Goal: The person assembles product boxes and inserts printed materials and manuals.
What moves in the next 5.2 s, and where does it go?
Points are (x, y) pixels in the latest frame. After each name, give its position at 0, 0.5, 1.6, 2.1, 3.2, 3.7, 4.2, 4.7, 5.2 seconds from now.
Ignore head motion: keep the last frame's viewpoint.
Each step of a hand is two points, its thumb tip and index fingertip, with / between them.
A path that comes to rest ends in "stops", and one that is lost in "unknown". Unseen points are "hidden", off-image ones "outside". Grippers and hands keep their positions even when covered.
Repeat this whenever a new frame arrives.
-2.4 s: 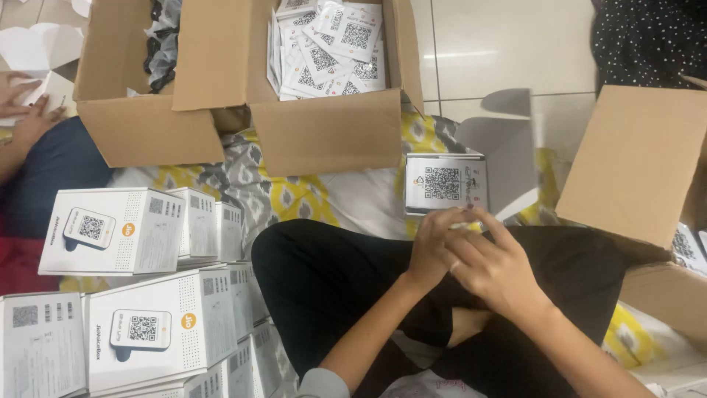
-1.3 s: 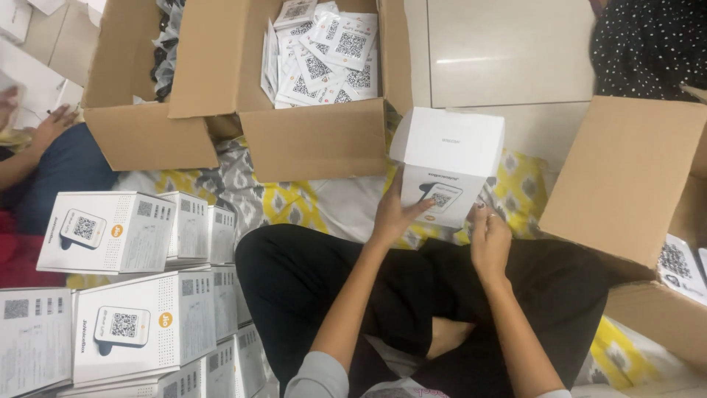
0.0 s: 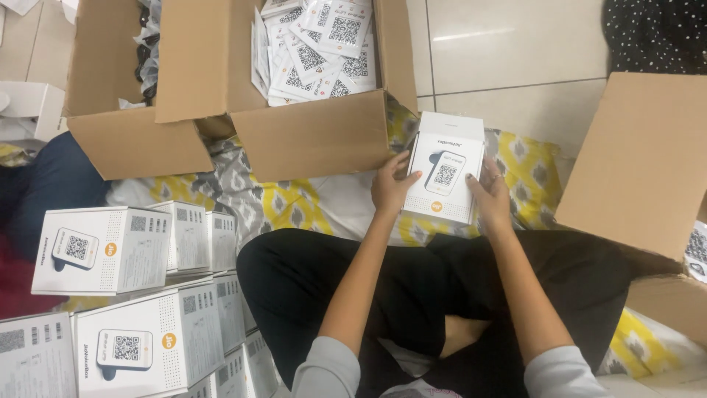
white JioVoiceBox product box: (444, 175) (451, 167) (454, 189) (451, 194) (451, 187) (457, 191) (441, 178) (457, 202) (668, 389)
left hand: (421, 172)/(407, 152) (426, 139)/(411, 130) (427, 189)/(412, 156) (417, 199)/(411, 166) (417, 170)/(416, 145) (463, 214)/(463, 158) (454, 204)/(431, 147) (408, 170)/(418, 177) (606, 349)/(583, 290)
right hand: (471, 177)/(490, 158) (476, 147)/(469, 152) (482, 208)/(522, 174) (483, 224)/(494, 178) (489, 185)/(498, 159) (483, 187)/(487, 162) (480, 185)/(462, 180) (488, 218)/(471, 209) outside

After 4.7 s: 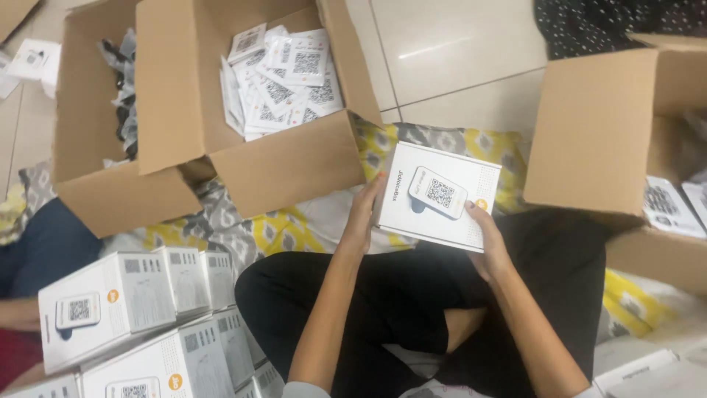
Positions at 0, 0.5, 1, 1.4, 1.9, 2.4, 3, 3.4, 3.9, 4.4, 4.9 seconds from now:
white JioVoiceBox product box: (439, 197) (664, 334) outside outside hidden hidden hidden hidden hidden hidden hidden
white JioVoiceBox product box: (146, 376) (146, 376) (146, 376) (146, 376) (146, 376) (146, 376) (146, 376) (181, 392) (365, 242) (433, 226) (435, 223)
left hand: (386, 175)/(398, 179) (594, 305)/(569, 256) outside outside (286, 345)/(267, 254) outside outside outside (270, 282)/(289, 252) (397, 245)/(390, 239) (394, 235)/(391, 240)
right hand: (472, 206)/(455, 201) outside outside outside (399, 369)/(385, 295) outside outside/(172, 384) outside/(175, 390) (382, 333)/(371, 271) (439, 259)/(445, 226) (411, 264)/(408, 241)

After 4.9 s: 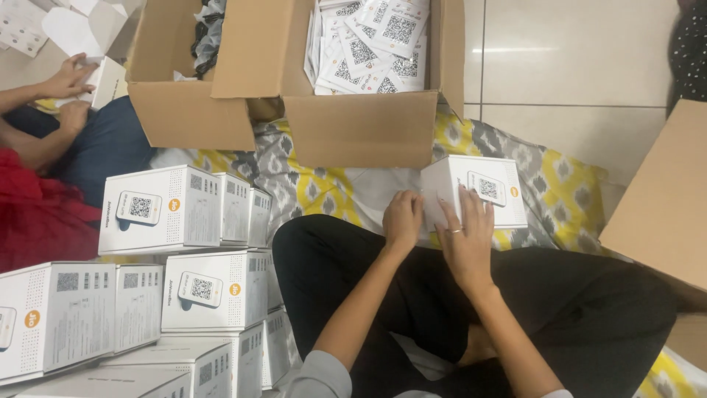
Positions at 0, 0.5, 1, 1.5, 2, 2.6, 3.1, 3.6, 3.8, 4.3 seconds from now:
white JioVoiceBox product box: (473, 193) (467, 190) (469, 183) (479, 184) (478, 183) stops
left hand: (423, 198)/(418, 203) (430, 194)/(428, 198) (433, 195)/(424, 171) (455, 217)/(448, 174) (464, 222)/(452, 177) (468, 232)/(461, 183) (465, 227)/(461, 186) (465, 224)/(460, 189) (463, 221)/(457, 187) (440, 200)/(428, 181)
right hand: (437, 226)/(444, 200) (432, 213)/(456, 186) (448, 200)/(488, 165) (453, 189)/(466, 167) (462, 180)/(468, 183) (471, 176)/(477, 178) (473, 169)/(475, 177) (472, 171)/(475, 178) (471, 168)/(472, 177) (548, 145)/(543, 154)

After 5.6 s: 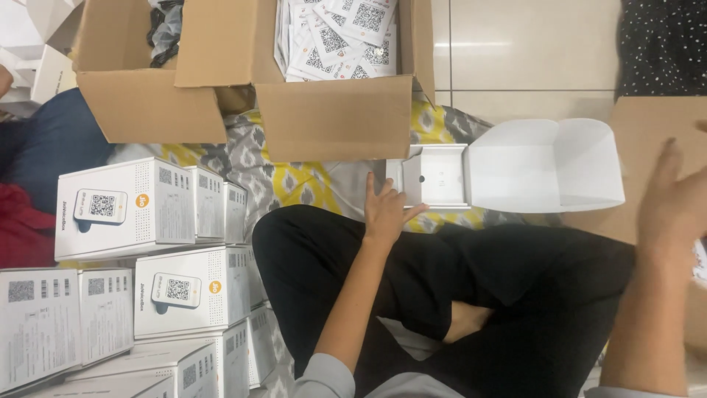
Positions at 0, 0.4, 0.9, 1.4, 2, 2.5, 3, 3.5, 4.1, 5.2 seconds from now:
plastic-wrapped QR speaker device: hidden (695, 255) (695, 255) (695, 255) (632, 234) (612, 219) (700, 214) (601, 200) (455, 190) (431, 174)
left hand: (426, 203)/(399, 202) (434, 210)/(411, 185) (433, 208)/(419, 174) (480, 159)/(478, 145) (636, 254)/(655, 224) (609, 229)/(580, 192) (697, 227)/(687, 192) (578, 211)/(577, 172) (432, 195)/(434, 170) (408, 173)/(387, 152)
right hand: (672, 159)/(691, 144) (463, 193)/(475, 169) (457, 195)/(475, 170) (529, 161)/(546, 132) (647, 240)/(650, 241) (635, 235)/(652, 248) outside/(677, 240) outside (465, 171)/(466, 148) (446, 163)/(471, 150)

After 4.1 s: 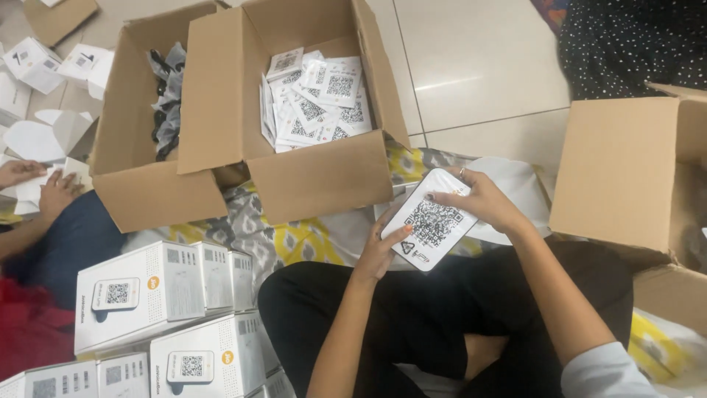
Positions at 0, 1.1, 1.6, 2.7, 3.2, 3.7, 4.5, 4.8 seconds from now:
plastic-wrapped QR speaker device: (432, 219) (410, 206) (406, 207) (407, 221) (407, 225) (401, 225) (409, 217) (411, 216)
left hand: (409, 226)/(410, 203) (388, 209)/(366, 192) (404, 216)/(391, 186) (407, 215)/(388, 195) (402, 211)/(385, 194) (397, 224)/(379, 199) (402, 232)/(379, 197) (433, 248)/(421, 207)
right hand: (434, 200)/(434, 179) (422, 194)/(444, 179) (405, 218)/(408, 189) (398, 243)/(417, 198) (407, 216)/(416, 196) (407, 213)/(418, 195) (434, 237)/(428, 202) (442, 245)/(426, 201)

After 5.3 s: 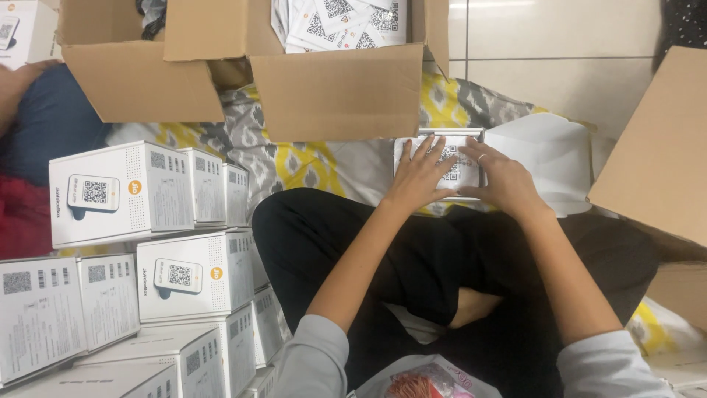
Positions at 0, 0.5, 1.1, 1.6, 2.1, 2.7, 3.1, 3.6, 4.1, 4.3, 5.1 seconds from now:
plastic-wrapped QR speaker device: (441, 165) (437, 165) (438, 163) (438, 164) (441, 162) (438, 162) (434, 177) stops
left hand: (454, 193)/(455, 157) (449, 190)/(465, 158) (445, 190)/(459, 156) (446, 190)/(461, 153) (448, 194)/(451, 148) (439, 215)/(447, 150) (360, 55)/(360, 42) (340, 67)/(334, 67) (337, 69)/(319, 59) (329, 57)/(310, 46) (315, 22)/(312, 17)
right hand: (460, 191)/(462, 149) (465, 191)/(464, 148) (464, 190)/(465, 144) (465, 192)/(464, 145) (461, 190)/(462, 141) (435, 222)/(456, 154) (420, 78)/(422, 49) (376, 83)/(387, 79) (370, 91)/(384, 78) (364, 88)/(383, 73) (360, 67)/(380, 59)

